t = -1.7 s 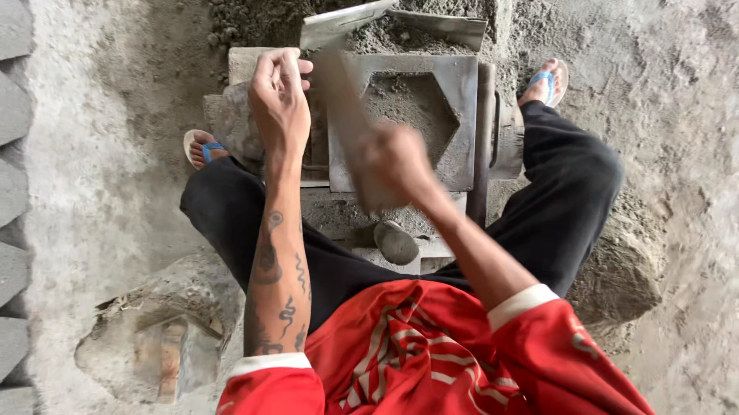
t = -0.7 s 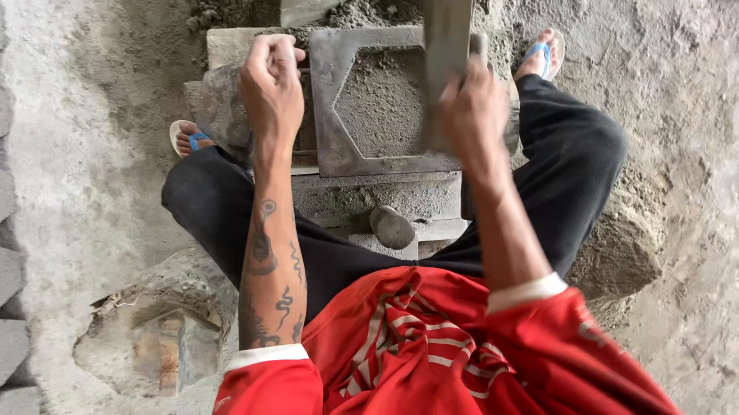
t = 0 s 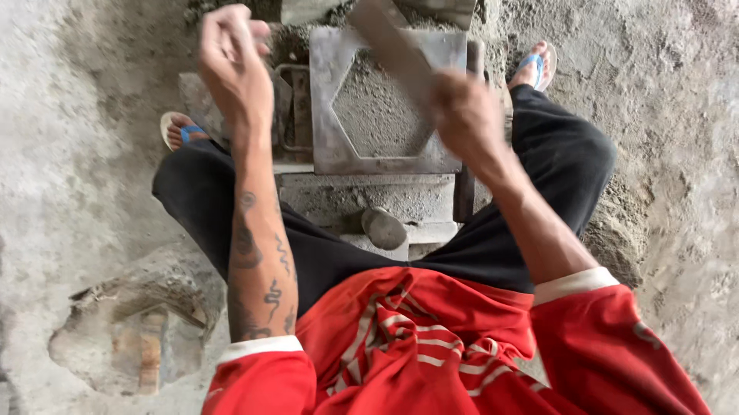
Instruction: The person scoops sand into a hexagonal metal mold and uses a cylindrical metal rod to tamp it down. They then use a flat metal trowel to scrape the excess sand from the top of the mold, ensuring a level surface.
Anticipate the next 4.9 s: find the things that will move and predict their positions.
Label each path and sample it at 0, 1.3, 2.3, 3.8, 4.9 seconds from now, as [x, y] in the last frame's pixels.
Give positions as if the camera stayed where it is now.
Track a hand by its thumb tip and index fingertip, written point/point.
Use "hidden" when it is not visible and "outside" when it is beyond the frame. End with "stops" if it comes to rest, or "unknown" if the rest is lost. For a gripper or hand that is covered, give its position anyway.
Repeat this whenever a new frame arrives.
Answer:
flat rectangular metal trowel: [402, 63] [372, 117] [372, 130] [409, 119] [412, 121]
left hand: [235, 16]/[250, 18] [253, 13]/[267, 22] [264, 17]/[276, 23] [299, 33]/[306, 41] [310, 36]/[313, 44]
right hand: [437, 95]/[429, 95] [377, 123]/[379, 122] [374, 136]/[378, 129] [413, 121]/[415, 134] [416, 123]/[420, 134]

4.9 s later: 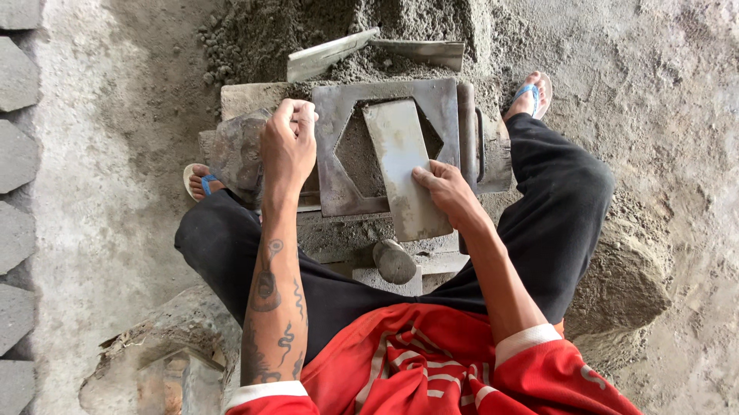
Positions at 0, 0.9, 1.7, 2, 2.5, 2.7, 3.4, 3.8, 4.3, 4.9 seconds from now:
flat rectangular metal trowel: [406, 169] [403, 169] [399, 175] [392, 170] [393, 201] [420, 181] [453, 164] [440, 167] [422, 176] [387, 201]
left hand: [309, 106]/[312, 111] [310, 106]/[315, 112] [311, 110]/[316, 118] [308, 109]/[315, 115] [322, 125]/[326, 120] [363, 152]/[334, 108] [392, 154]/[368, 104] [391, 168]/[359, 125] [366, 162]/[340, 111] [326, 146]/[324, 120]
right hand: [410, 171]/[415, 181] [408, 170]/[411, 180] [408, 174]/[409, 184] [398, 171]/[399, 182] [399, 197]/[405, 208] [430, 180]/[430, 195] [466, 170]/[479, 186] [453, 176]/[458, 187] [432, 177]/[434, 191] [396, 198]/[407, 213]

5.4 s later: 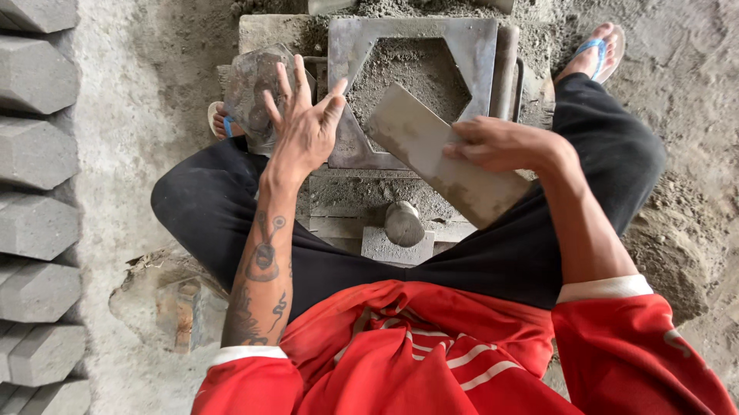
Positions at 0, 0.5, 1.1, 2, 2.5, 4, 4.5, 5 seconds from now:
flat rectangular metal trowel: [445, 156] [483, 95] [481, 94] [411, 125] [428, 151] [422, 124] [412, 122] [411, 123]
left hand: [336, 99]/[348, 77] [395, 137]/[364, 107] [396, 136]/[361, 81] [371, 82]/[349, 50] [384, 80]/[361, 48] [380, 78]/[357, 50] [362, 70]/[340, 42] [361, 70]/[339, 43]
right hand: [444, 150]/[473, 156] [500, 99]/[501, 116] [494, 99]/[506, 117] [423, 120]/[425, 149] [437, 142]/[429, 169] [430, 123]/[433, 151] [422, 117]/[421, 143] [427, 116]/[425, 140]

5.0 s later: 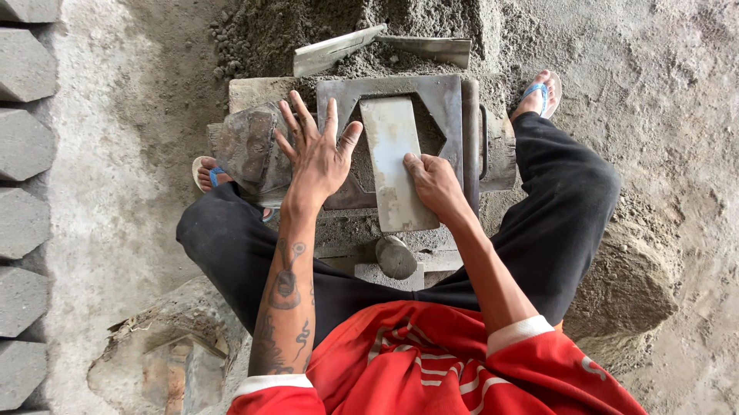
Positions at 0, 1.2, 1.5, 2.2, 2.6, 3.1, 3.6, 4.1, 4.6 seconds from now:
flat rectangular metal trowel: [398, 164] [398, 163] [396, 167] [399, 175] [397, 180] [397, 200] [405, 184] [407, 186] [438, 115]
left hand: [358, 123]/[332, 100] [362, 124]/[334, 101] [359, 123]/[333, 100] [348, 118]/[325, 98] [338, 122]/[318, 93] [329, 120]/[318, 95] [328, 123]/[317, 102] [330, 124]/[316, 100] [318, 125]/[306, 98]
right hand: [411, 157]/[413, 177] [402, 155]/[405, 181] [406, 160]/[410, 185] [406, 173]/[411, 198] [403, 180]/[408, 200] [400, 194]/[421, 217] [410, 178]/[427, 196] [413, 182]/[432, 200] [460, 104]/[461, 117]

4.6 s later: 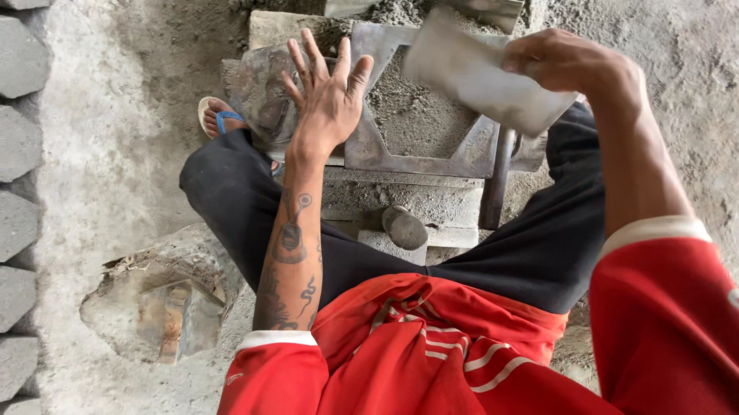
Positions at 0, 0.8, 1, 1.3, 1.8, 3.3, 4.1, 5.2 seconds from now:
flat rectangular metal trowel: [487, 74] [445, 87] [452, 89] [451, 83] [453, 97] [455, 114] [513, 80] [473, 42]
left hand: [362, 64]/[344, 34] [379, 61]/[358, 38] [378, 63]/[359, 40] [377, 65]/[355, 39] [381, 63]/[359, 37] [379, 63]/[356, 36] [399, 68]/[362, 33] [367, 48]/[340, 20]
right hand: [515, 64]/[511, 80] [455, 65]/[444, 75] [461, 65]/[447, 67] [454, 49]/[435, 53] [455, 72]/[445, 69] [479, 98]/[478, 117] [524, 111]/[536, 123] [515, 34]/[504, 40]

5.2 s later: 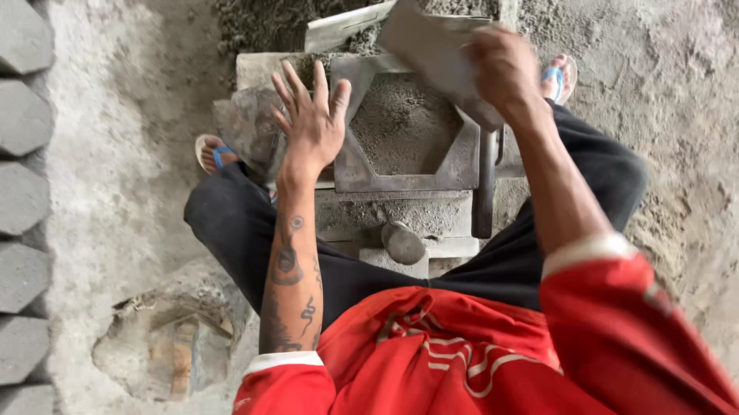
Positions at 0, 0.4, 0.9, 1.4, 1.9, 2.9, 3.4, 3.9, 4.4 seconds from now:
flat rectangular metal trowel: [445, 63] [370, 156] [473, 123] [496, 61] [428, 97] [509, 110] [722, 220] [499, 305] [466, 296]
left hand: [341, 84]/[316, 59] [320, 76]/[288, 50] [338, 87]/[305, 57] [357, 96]/[324, 64] [348, 88]/[319, 57] [365, 89]/[349, 58] [639, 130]/[612, 134] [608, 245]/[588, 234] [587, 257]/[575, 240]
right hand: [483, 53]/[474, 59] [386, 151]/[392, 162] [492, 130]/[494, 147] [517, 62]/[518, 68] [441, 116]/[438, 102] [520, 101]/[491, 91] outside [486, 308]/[490, 312] [468, 300]/[463, 296]

